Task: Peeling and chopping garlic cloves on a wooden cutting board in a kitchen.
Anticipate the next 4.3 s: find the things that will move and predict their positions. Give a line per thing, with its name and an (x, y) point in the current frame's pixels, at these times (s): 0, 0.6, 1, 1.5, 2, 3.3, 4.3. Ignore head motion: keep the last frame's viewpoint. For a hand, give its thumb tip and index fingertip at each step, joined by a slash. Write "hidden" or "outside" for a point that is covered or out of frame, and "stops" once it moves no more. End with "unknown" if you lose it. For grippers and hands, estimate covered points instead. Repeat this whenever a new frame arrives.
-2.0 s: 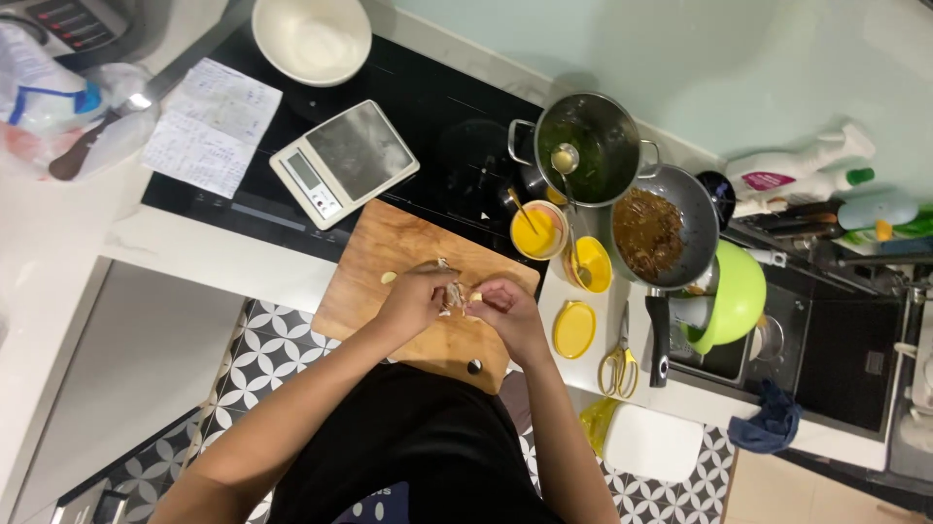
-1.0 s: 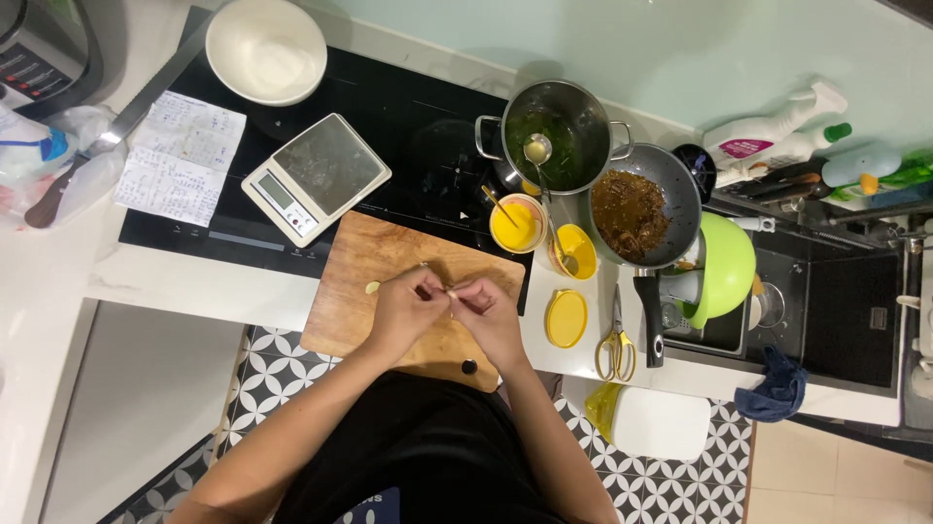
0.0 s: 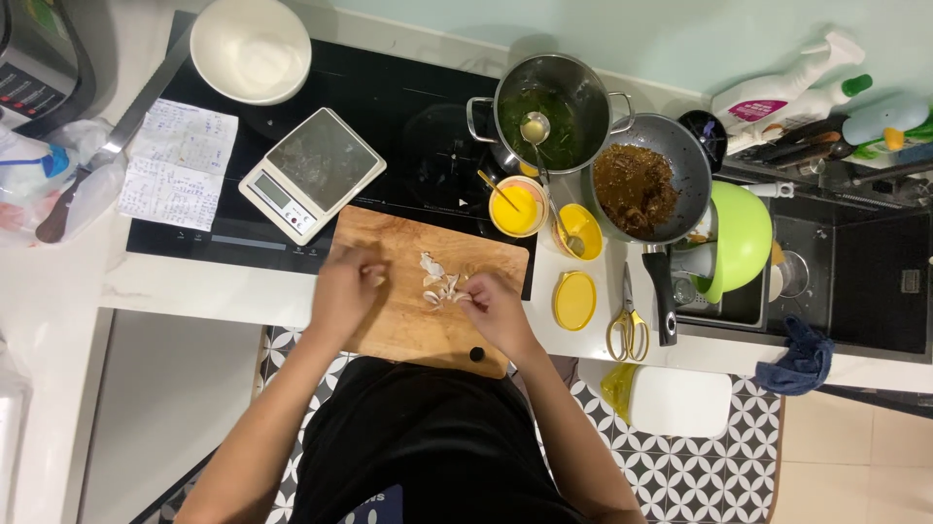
left hand: (386, 271)/(381, 259) (453, 302)/(449, 299) (446, 291)/(446, 290) (441, 291)/(445, 288) (442, 291)/(444, 289) (438, 292)/(443, 289) (433, 293)/(444, 282)
right hand: (461, 302)/(465, 291) (463, 302)/(462, 290) (469, 296)/(468, 280) (454, 295)/(452, 281) (450, 296)/(452, 281) (469, 285)/(470, 269) (463, 296)/(461, 285)

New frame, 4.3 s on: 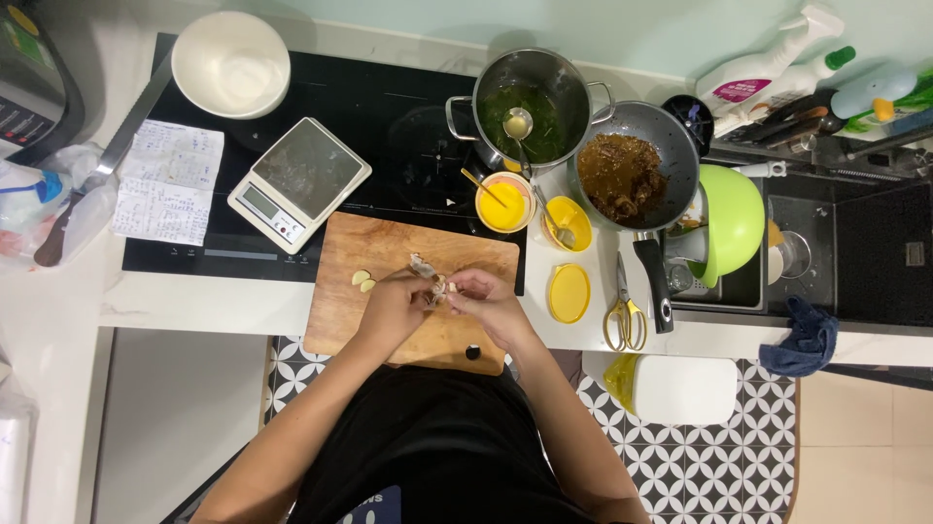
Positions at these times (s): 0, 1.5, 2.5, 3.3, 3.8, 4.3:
garlic clove: (449, 287) (401, 273) (360, 264) stops
left hand: (422, 293)/(432, 282) (404, 277)/(405, 265) (440, 303)/(439, 296) (448, 290)/(445, 294) (445, 283)/(439, 286) (444, 289)/(444, 279)

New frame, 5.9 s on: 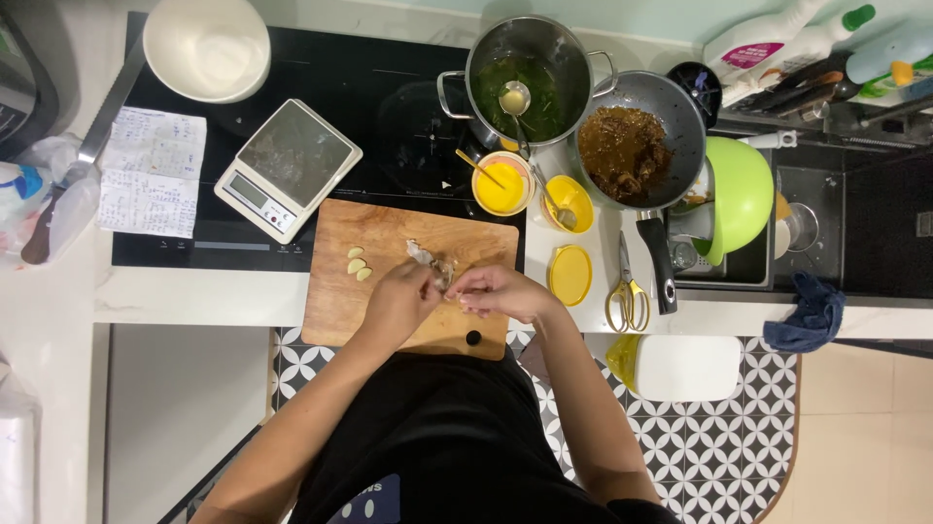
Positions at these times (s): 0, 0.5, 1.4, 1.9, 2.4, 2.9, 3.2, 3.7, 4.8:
garlic clove: (445, 294) (453, 275) (477, 260) (449, 278) (458, 264) (457, 265) (459, 271) (447, 282) (347, 240)
bunch of garlic skins: (429, 261) (429, 261) (429, 261) (429, 261) (429, 261) (429, 261) (429, 261) (429, 261) (492, 292)
left hand: (434, 289)/(425, 287) (444, 285)/(445, 280) (434, 293)/(431, 290) (445, 285)/(444, 277) (445, 285)/(435, 284) (449, 284)/(446, 270) (434, 277)/(432, 273) (436, 287)/(446, 267) (454, 299)/(465, 253)
right hand: (463, 303)/(454, 300) (462, 280)/(460, 267) (485, 261)/(479, 247) (456, 283)/(450, 272) (464, 265)/(456, 256) (466, 269)/(457, 252) (466, 277)/(457, 256) (461, 280)/(456, 265) (461, 286)/(465, 268)

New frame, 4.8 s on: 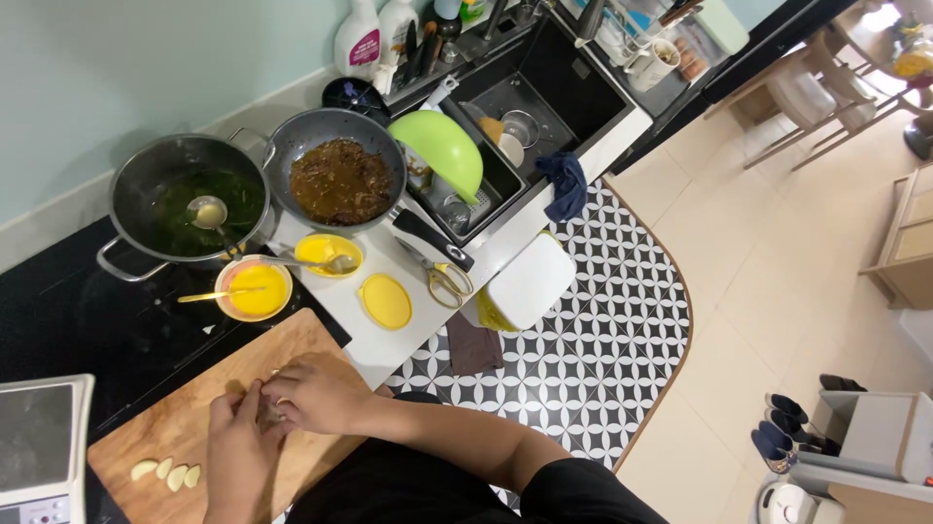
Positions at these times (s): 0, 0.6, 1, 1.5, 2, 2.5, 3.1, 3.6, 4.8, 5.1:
bunch of garlic skins: (271, 412) (186, 445) (187, 441) (373, 346) (557, 241) (524, 275) (536, 256) hidden hidden hidden
white trash bin lid: (531, 281) (531, 281) (531, 281) (531, 281) (552, 287) (563, 298) (551, 300) (557, 302) (513, 307) (513, 307)
left hand: (283, 426)/(256, 384) (214, 410)/(217, 409) (213, 407)/(216, 408) (370, 339)/(369, 340) (551, 244)/(549, 247) (532, 275)/(525, 284) (526, 285)/(523, 273) (550, 265)/(553, 252) outside outside
right hand: (281, 409)/(270, 394) (279, 399)/(277, 392) (276, 374)/(271, 369) (537, 249)/(538, 243) (591, 247)/(588, 238) (581, 254)/(577, 249) (552, 274)/(545, 266) (574, 282)/(573, 282) (361, 499)/(340, 487) outside/(343, 523)

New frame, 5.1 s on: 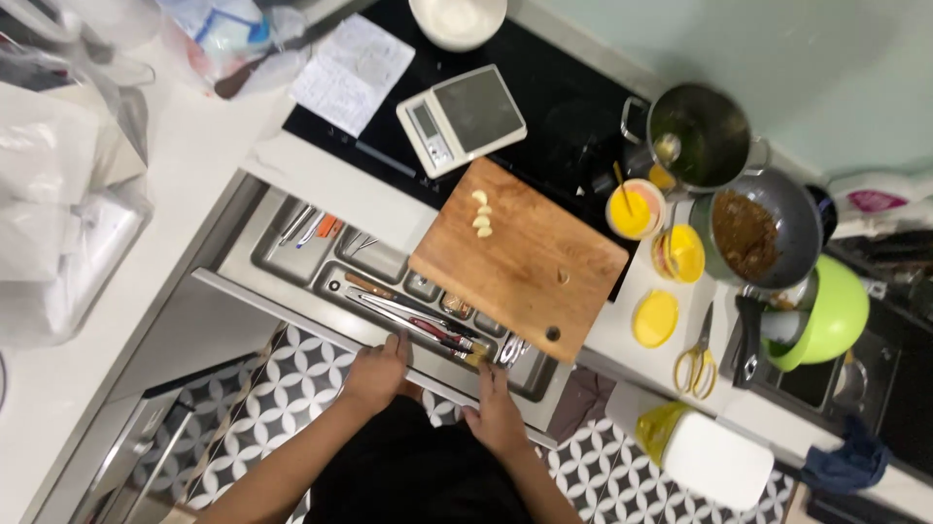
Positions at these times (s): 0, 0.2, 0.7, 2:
gray utensil drawer: (376, 354) (352, 385) (330, 418) (337, 413)
red silicone pastry brush: hidden (508, 358) (508, 358) (520, 379)
left hand: (401, 372)/(402, 331) (377, 394)/(387, 374) (368, 398)/(373, 385) (403, 409)/(411, 395)
right hand: (467, 408)/(480, 365) (456, 432)/(462, 398) (441, 441)/(448, 440) (504, 390)/(512, 390)

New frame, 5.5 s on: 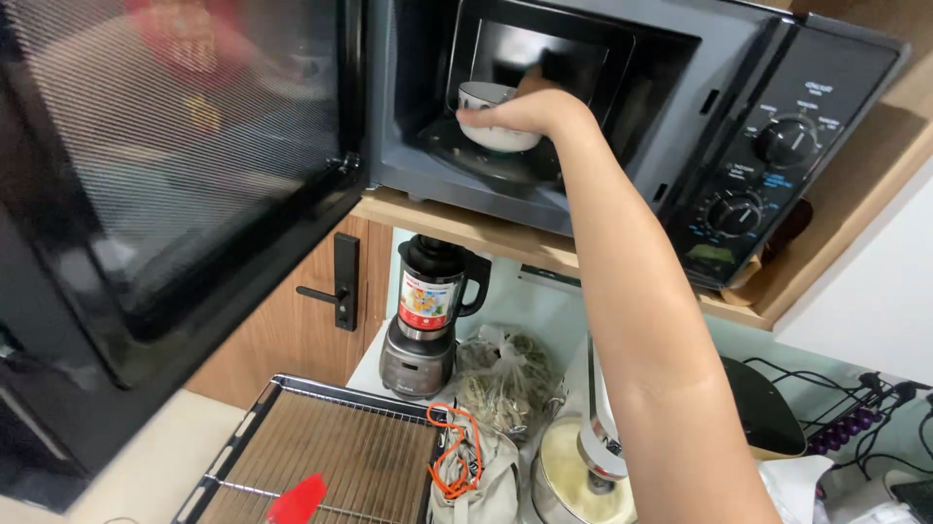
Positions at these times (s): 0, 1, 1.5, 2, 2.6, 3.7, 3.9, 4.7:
red silicone pastry brush: (292, 507) (283, 520) outside outside outside outside outside outside
small white bowl of melted butter: (499, 116) (516, 217) (532, 317) outside outside outside outside outside
left hand: (190, 477)/(204, 449) outside outside outside outside outside outside outside

